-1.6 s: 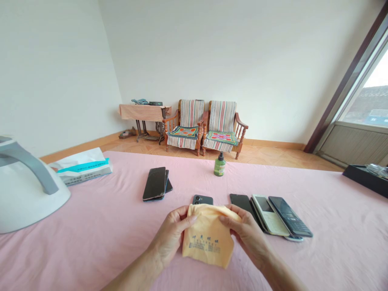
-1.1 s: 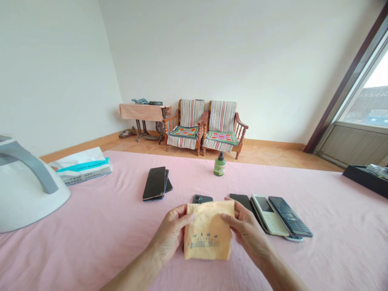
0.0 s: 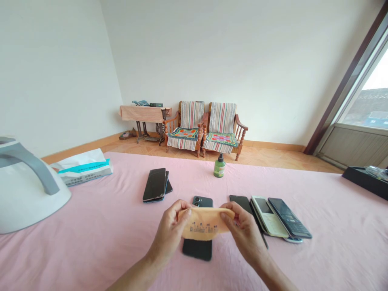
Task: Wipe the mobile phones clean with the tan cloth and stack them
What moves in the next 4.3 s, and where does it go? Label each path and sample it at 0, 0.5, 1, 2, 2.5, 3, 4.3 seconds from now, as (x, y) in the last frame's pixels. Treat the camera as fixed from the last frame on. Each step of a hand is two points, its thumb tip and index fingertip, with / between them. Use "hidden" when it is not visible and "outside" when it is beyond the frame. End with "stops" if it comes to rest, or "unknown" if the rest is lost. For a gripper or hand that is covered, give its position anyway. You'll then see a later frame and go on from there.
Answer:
tan cleaning cloth: (205, 222) (211, 253) (200, 228) (211, 219) (201, 231) (199, 216) (198, 209)
dark blue dual-camera smartphone: (198, 243) (198, 243) (198, 243) (198, 243) (194, 229) stops
left hand: (194, 210)/(193, 215) (207, 229)/(206, 229) (197, 211)/(196, 215) (199, 225)/(196, 225) (194, 250)/(194, 221) (197, 254)/(193, 225) (197, 257)/(194, 228)
right hand: (223, 211)/(222, 214) (210, 222)/(213, 208) (203, 232)/(205, 219) (213, 215)/(211, 220) (204, 232)/(195, 232) (205, 214)/(194, 216) (202, 208)/(195, 211)

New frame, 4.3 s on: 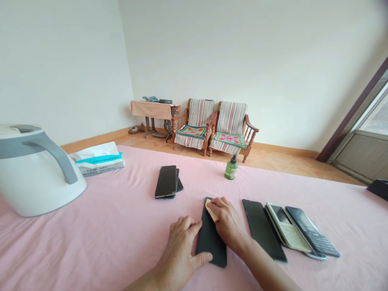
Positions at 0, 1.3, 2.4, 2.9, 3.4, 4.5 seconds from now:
tan cleaning cloth: (211, 210) (211, 206) (212, 252) (211, 267) (227, 224) (223, 248)
left hand: (212, 261)/(207, 229) (212, 260)/(208, 231) (207, 268)/(206, 225) (204, 263)/(206, 223) stops
right hand: (214, 209)/(207, 212) (215, 208)/(207, 212) (211, 249)/(203, 254) (208, 255)/(204, 263) (229, 224)/(224, 233) (225, 243)/(219, 256)

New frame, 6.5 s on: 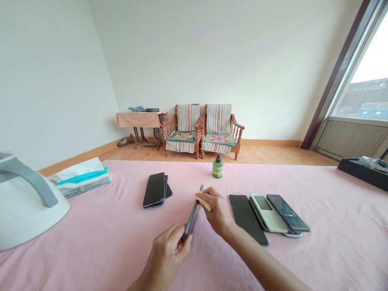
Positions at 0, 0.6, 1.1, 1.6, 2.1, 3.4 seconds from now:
tan cleaning cloth: (204, 203) (196, 237) (246, 265) (264, 250) (271, 250) (261, 252)
dark blue dual-camera smartphone: (193, 213) (192, 212) (191, 215) (227, 212) (248, 214) (247, 216)
left hand: (186, 236)/(190, 239) (187, 232)/(186, 238) (185, 221)/(182, 229) (225, 220)/(221, 227) (257, 238)/(246, 232) (207, 234)/(207, 215)
right hand: (202, 202)/(195, 205) (195, 237)/(184, 243) (239, 258)/(229, 254) (263, 248)/(253, 237) (269, 246)/(258, 236) (259, 250)/(250, 240)

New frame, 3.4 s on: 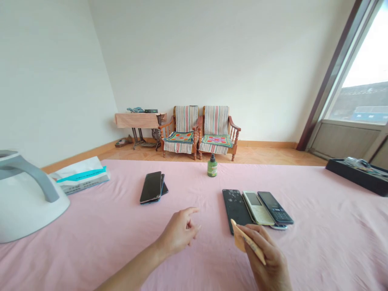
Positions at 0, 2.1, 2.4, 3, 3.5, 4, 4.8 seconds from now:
tan cleaning cloth: (245, 240) (242, 244) (242, 244) (236, 247) (200, 223) (195, 214) (192, 228)
black smartphone with cracked screen: (152, 187) (169, 205) (189, 222) (198, 236) (199, 238) (198, 238) (196, 249)
left hand: (198, 227)/(199, 210) (161, 226)/(162, 206) (180, 249)/(177, 216) (194, 271)/(192, 225) (196, 274)/(196, 233) (195, 277)/(196, 235) (194, 280)/(196, 240)
right hand: (244, 238)/(236, 230) (242, 246)/(235, 235) (241, 244)/(234, 234) (231, 243)/(223, 237) (200, 219)/(199, 231) (196, 212)/(193, 222) (194, 222)/(190, 231)

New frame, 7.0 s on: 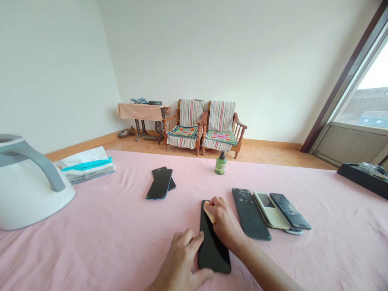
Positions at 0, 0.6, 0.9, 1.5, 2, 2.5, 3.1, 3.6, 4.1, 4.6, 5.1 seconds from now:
tan cleaning cloth: (209, 213) (224, 236) (228, 258) (227, 277) (226, 276) (214, 268) (214, 268) (229, 275) (214, 246) (215, 251) (212, 239)
black smartphone with cracked screen: (213, 238) (213, 235) (213, 233) (214, 232) (214, 231) (213, 224) (216, 223) (210, 233) (208, 231) (209, 231) (206, 243)
left hand: (210, 277)/(208, 235) (207, 274)/(206, 234) (210, 276)/(205, 232) (209, 277)/(208, 231) (208, 278)/(208, 228) (208, 275)/(208, 229) (210, 281)/(209, 231) (209, 277)/(206, 226) (208, 273)/(207, 228) stops
right hand: (215, 212)/(208, 218) (222, 234)/(217, 244) (225, 248)/(217, 256) (221, 267)/(216, 279) (217, 267)/(214, 283) (209, 261)/(209, 277) (209, 263)/(207, 276) (226, 270)/(215, 271) (212, 242)/(206, 252) (211, 240)/(208, 253) (213, 238)/(207, 248)

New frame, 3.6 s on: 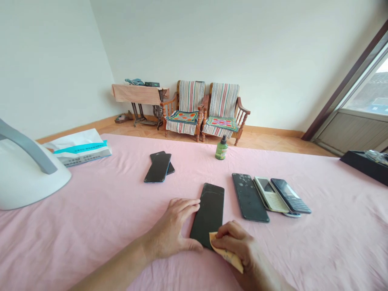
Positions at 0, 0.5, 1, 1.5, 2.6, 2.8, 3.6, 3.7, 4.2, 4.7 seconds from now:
tan cleaning cloth: (226, 254) (212, 227) (212, 232) (210, 221) (211, 217) (209, 210) (221, 227) (219, 210) (212, 196) (222, 190)
black smartphone with cracked screen: (208, 216) (206, 214) (207, 214) (204, 224) (206, 226) (208, 226) (210, 220) stops
left hand: (206, 256)/(204, 209) (205, 252)/(205, 211) (205, 253)/(205, 212) (205, 253)/(204, 213) (206, 258)/(207, 216) (206, 259)/(208, 216) (207, 264)/(206, 214) stops
right hand: (223, 250)/(212, 250) (210, 224)/(203, 232) (209, 222)/(206, 233) (211, 220)/(205, 228) (211, 210)/(204, 217) (211, 210)/(205, 217) (217, 221)/(213, 230) (218, 206)/(214, 213) (212, 193)/(207, 197) (226, 189)/(220, 194)

